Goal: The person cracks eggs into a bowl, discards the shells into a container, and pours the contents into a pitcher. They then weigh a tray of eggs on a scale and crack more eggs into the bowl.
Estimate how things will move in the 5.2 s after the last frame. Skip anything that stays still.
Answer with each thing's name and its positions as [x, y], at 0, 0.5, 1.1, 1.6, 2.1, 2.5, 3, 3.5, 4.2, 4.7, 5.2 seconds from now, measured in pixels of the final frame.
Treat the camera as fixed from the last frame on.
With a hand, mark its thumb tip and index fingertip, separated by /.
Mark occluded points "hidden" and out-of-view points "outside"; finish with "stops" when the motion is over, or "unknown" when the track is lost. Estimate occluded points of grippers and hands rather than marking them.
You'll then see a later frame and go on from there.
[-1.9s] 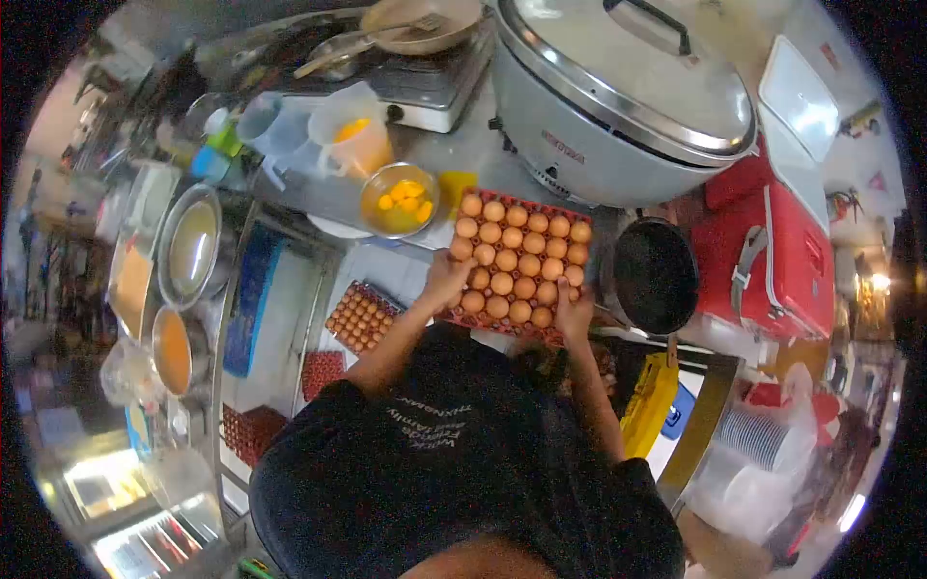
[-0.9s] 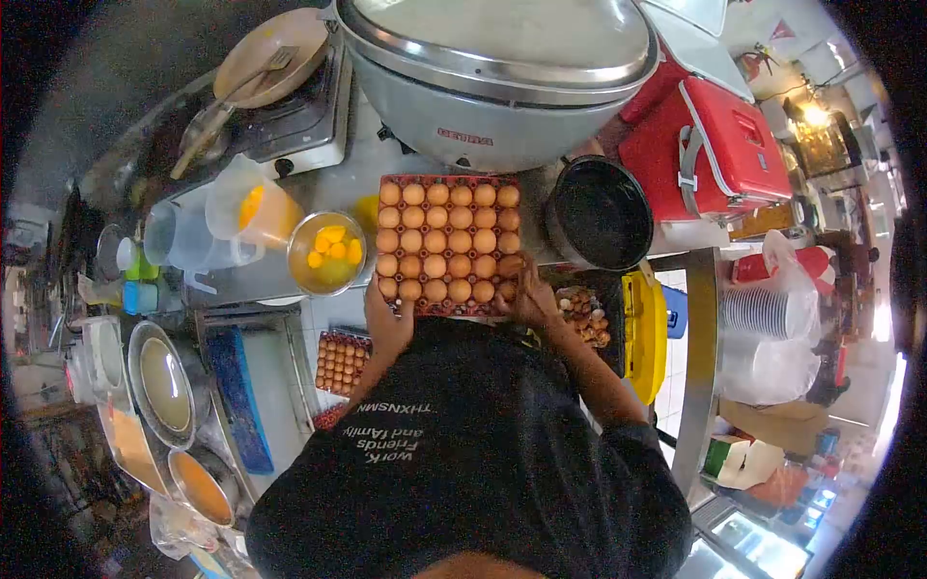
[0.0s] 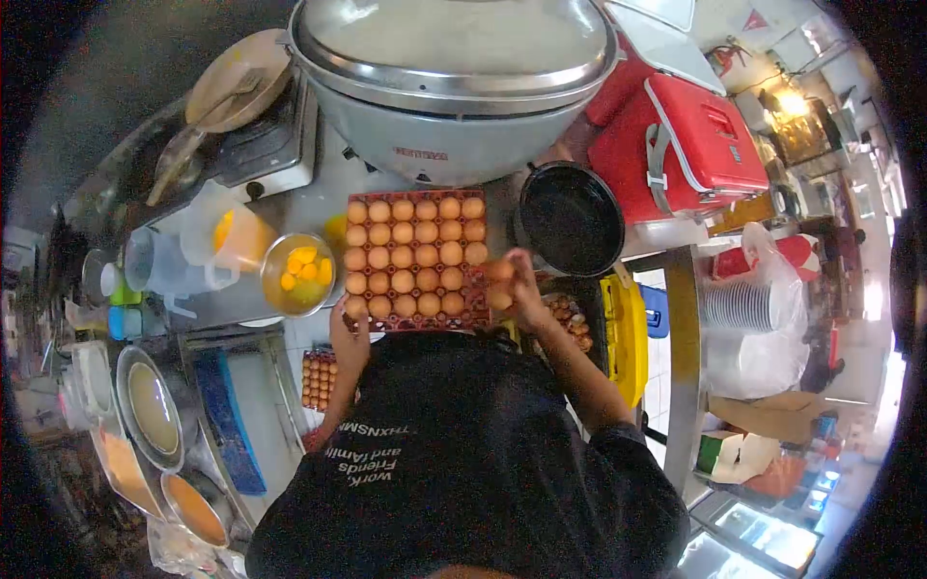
brown egg: [501, 271] [584, 204] [561, 194] stops
brown egg: [500, 297] [527, 252] [551, 210] stops
brown egg: [355, 307] [355, 306] [352, 307] [353, 312] [341, 310] [362, 297] [372, 282] [505, 226] [561, 236] stops
brown egg: [429, 304] [429, 304] [429, 304] [429, 304] [429, 304] [433, 304] [445, 300] [569, 239] [591, 237] stops
brown egg: [453, 303] [453, 303] [453, 303] [453, 303] [453, 303] [453, 303] [453, 303] [453, 303] [453, 303] [454, 303] [489, 267]
brown egg: [452, 278] [452, 278] [452, 278] [452, 278] [452, 278] [452, 278] [452, 278] [452, 278] [452, 278] [450, 276] [476, 259]
left hand: [361, 311]/[347, 296] [357, 309]/[345, 298] [365, 300]/[348, 294] [344, 306]/[346, 301] [320, 309]/[336, 294] [343, 288]/[352, 285] [356, 268]/[367, 269] [525, 233]/[513, 211] [450, 272]/[441, 240] [414, 300]/[397, 287] [419, 298]/[401, 293]
right hand: [513, 273]/[513, 248] [595, 191]/[584, 189] [451, 309]/[449, 280] [436, 321]/[428, 302] [435, 319]/[432, 296] [438, 325]/[436, 294] [444, 320]/[446, 286] [562, 252]/[578, 235] [478, 301]/[475, 263] [444, 314]/[437, 274] [484, 279]/[492, 252]

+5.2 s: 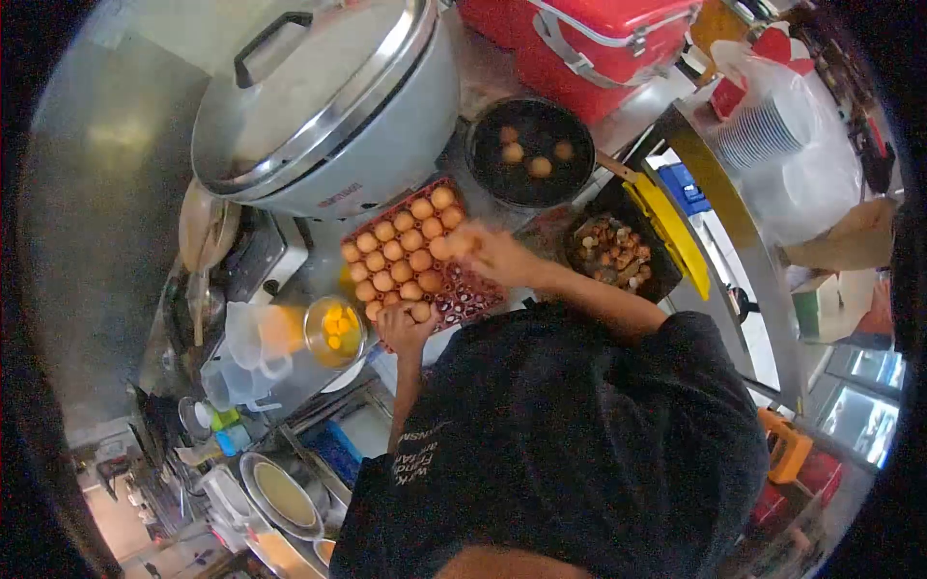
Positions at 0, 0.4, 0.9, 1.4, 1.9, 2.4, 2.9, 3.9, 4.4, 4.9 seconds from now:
brown egg: [463, 246] [514, 156] [508, 181] [508, 181] hidden hidden hidden hidden hidden hidden
brown egg: [443, 248] [508, 139] [535, 163] hidden hidden hidden hidden hidden hidden hidden
brown egg: [419, 311] [407, 314] [462, 277] [531, 156] [528, 128] hidden hidden hidden hidden hidden
brown egg: hidden [389, 317] [447, 271] hidden hidden hidden hidden hidden hidden hidden
brown egg: [430, 281] [430, 281] [430, 281] [430, 281] [430, 281] [430, 281] [418, 264] [486, 168] [499, 152] [496, 172]
brown egg: [411, 291] [411, 291] [411, 291] [411, 291] [411, 291] [406, 291] [406, 292] [492, 211] [507, 184] [517, 190]
brown egg: [391, 304] [391, 304] [391, 304] [391, 304] [391, 304] [390, 303] [389, 301] [393, 300] [391, 304] [479, 227]
brown egg: [374, 310] [374, 310] [374, 310] [374, 310] hidden hidden hidden [373, 305] [372, 310] [458, 225]
left hand: [431, 302]/[412, 307] [417, 305]/[396, 308] [473, 267]/[452, 257] [433, 285]/[411, 265] [414, 304]/[386, 293] [406, 309]/[383, 293] [401, 303]/[385, 295] [401, 302]/[379, 290] [402, 303]/[378, 296] [494, 241]/[463, 207]
right hand: [465, 258]/[460, 231] [522, 168]/[519, 137] [464, 241]/[451, 234] [534, 140]/[525, 136] [524, 141]/[528, 120] [420, 302]/[404, 285] [419, 301]/[403, 283] [487, 178]/[495, 161] [502, 167]/[500, 144] [474, 209]/[453, 215]

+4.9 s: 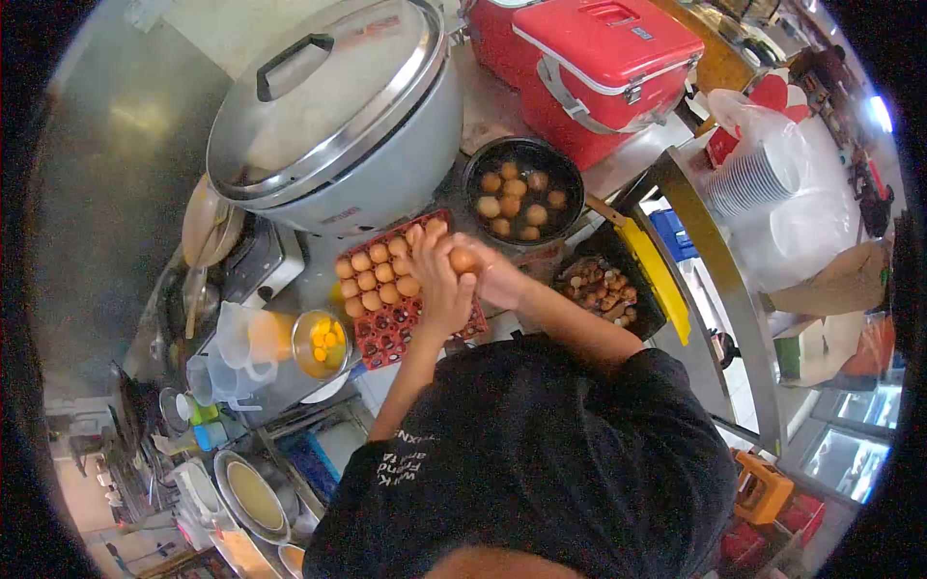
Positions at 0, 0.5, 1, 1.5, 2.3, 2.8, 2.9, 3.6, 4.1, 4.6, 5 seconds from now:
brown egg: [463, 259] [538, 183] hidden hidden hidden hidden hidden hidden hidden hidden hidden
brown egg: [450, 267] [450, 267] [449, 266] [447, 265] [446, 235] [492, 183] [494, 182] hidden hidden hidden hidden
brown egg: [429, 275] [429, 275] [429, 275] [430, 277] [445, 248] [502, 200] [503, 206] hidden hidden hidden hidden
brown egg: [371, 300] [371, 300] [371, 300] [371, 300] [371, 300] [370, 296] [371, 298] [434, 298] [471, 245] [550, 193] hidden
brown egg: [353, 307] hidden hidden hidden hidden [351, 306] [353, 306] [418, 302] [481, 239] [521, 198] [547, 171]
left hand: [476, 273]/[451, 239] [393, 307]/[372, 290] [378, 306]/[355, 294] [378, 302]/[358, 293] [376, 299]/[355, 295] [378, 300]/[355, 294] [378, 301]/[356, 294] [419, 301]/[425, 289] [441, 295]/[423, 268] [396, 322]/[388, 308] [386, 343]/[380, 326]
right hand: [461, 242]/[442, 246] [530, 206]/[533, 177] [442, 258]/[440, 239] [431, 294]/[424, 272] [437, 250]/[444, 215] [483, 181]/[500, 170] [495, 174]/[512, 164] [416, 306]/[411, 291] [482, 244]/[469, 235] [536, 201]/[544, 186] [540, 180]/[547, 159]

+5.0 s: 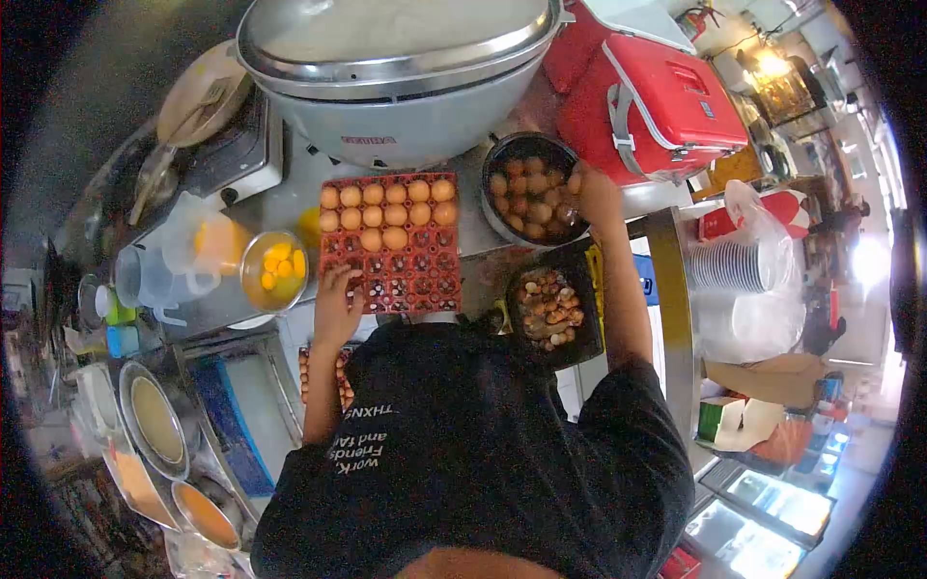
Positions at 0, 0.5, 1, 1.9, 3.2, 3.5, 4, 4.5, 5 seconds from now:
brown egg: hidden hidden hidden hidden [490, 254] [433, 235] [258, 262] [314, 249] hidden
left hand: [357, 292]/[357, 272] [357, 292]/[354, 276] [363, 296]/[360, 280] [409, 286]/[409, 276] [275, 293]/[272, 288] [293, 291]/[286, 271] [264, 280]/[252, 255] [263, 275]/[249, 240] [364, 282]/[368, 263]
right hand: [565, 187]/[579, 171] [540, 190]/[540, 173] [551, 187]/[552, 177] [588, 291]/[587, 287] [479, 260]/[486, 240] [426, 233]/[422, 227] [239, 247]/[267, 262] [311, 251]/[315, 239] [548, 204]/[556, 193]

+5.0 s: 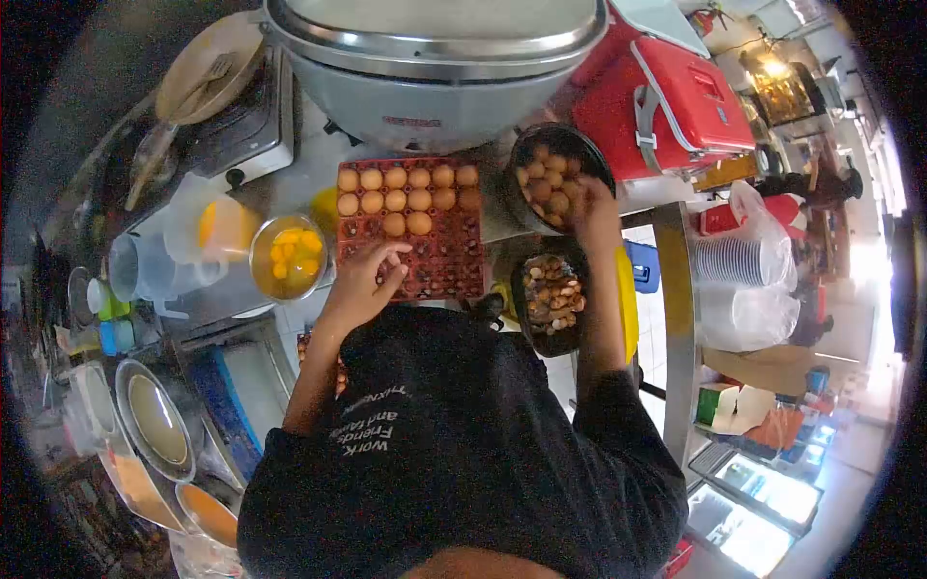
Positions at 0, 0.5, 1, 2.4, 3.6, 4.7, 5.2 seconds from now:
brown egg: hidden hidden [580, 185] [259, 246] hidden hidden hidden
brown egg: hidden hidden hidden hidden hidden [395, 216] [281, 263]
left hand: [403, 270]/[406, 251] [418, 304]/[414, 284] [367, 280]/[370, 266] [286, 267]/[260, 234] [402, 297]/[399, 280] [327, 277]/[320, 249] [281, 277]/[268, 249]
right hand: [577, 196]/[583, 185] [524, 169]/[531, 153] [571, 182]/[581, 169] [257, 256]/[267, 242] [553, 183]/[547, 174] [397, 210]/[390, 205] [271, 231]/[274, 265]

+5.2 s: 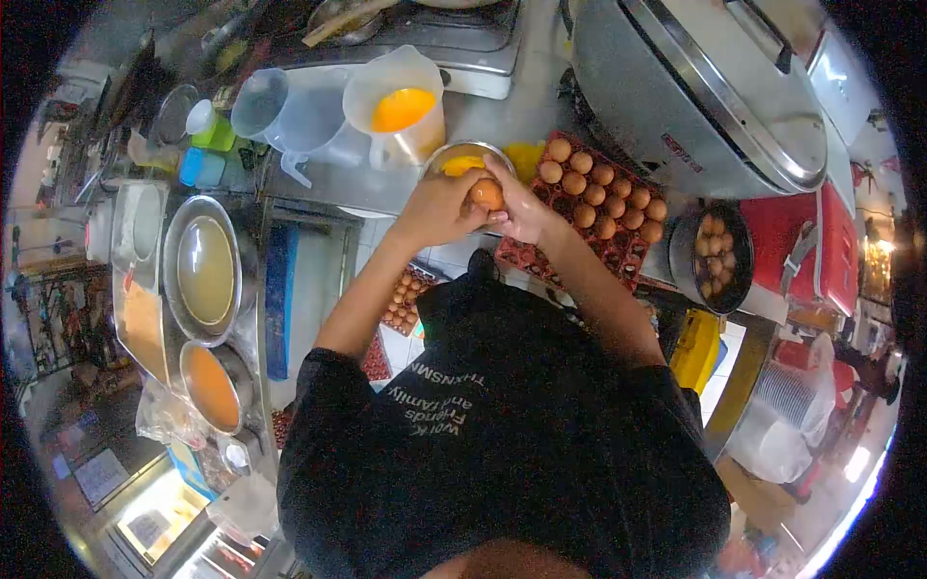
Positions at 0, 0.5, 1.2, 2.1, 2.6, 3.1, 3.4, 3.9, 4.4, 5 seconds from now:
small steel bowl: [469, 179] [469, 179] [469, 179] [469, 179] [469, 179] [479, 179] [505, 125] [448, 56] [421, 81] [466, 194]
brown egg: [487, 194] [487, 195] [464, 184] [494, 186] hidden hidden hidden hidden hidden hidden
left hand: [486, 209]/[486, 174] [483, 203]/[479, 173] [461, 190]/[463, 179] [501, 206]/[488, 147] [447, 229]/[436, 223] [452, 200]/[456, 199] [461, 158]/[473, 159] [409, 106]/[426, 113] [381, 126]/[400, 134] [442, 216]/[448, 226]
right hand: [489, 157]/[472, 191] [479, 156]/[472, 202] [462, 179]/[467, 174] [503, 148]/[477, 152] [670, 358]/[658, 351] [631, 381]/[630, 381] [630, 367]/[632, 367] [632, 356]/[637, 356] [732, 317]/[739, 325] [711, 259]/[717, 251]

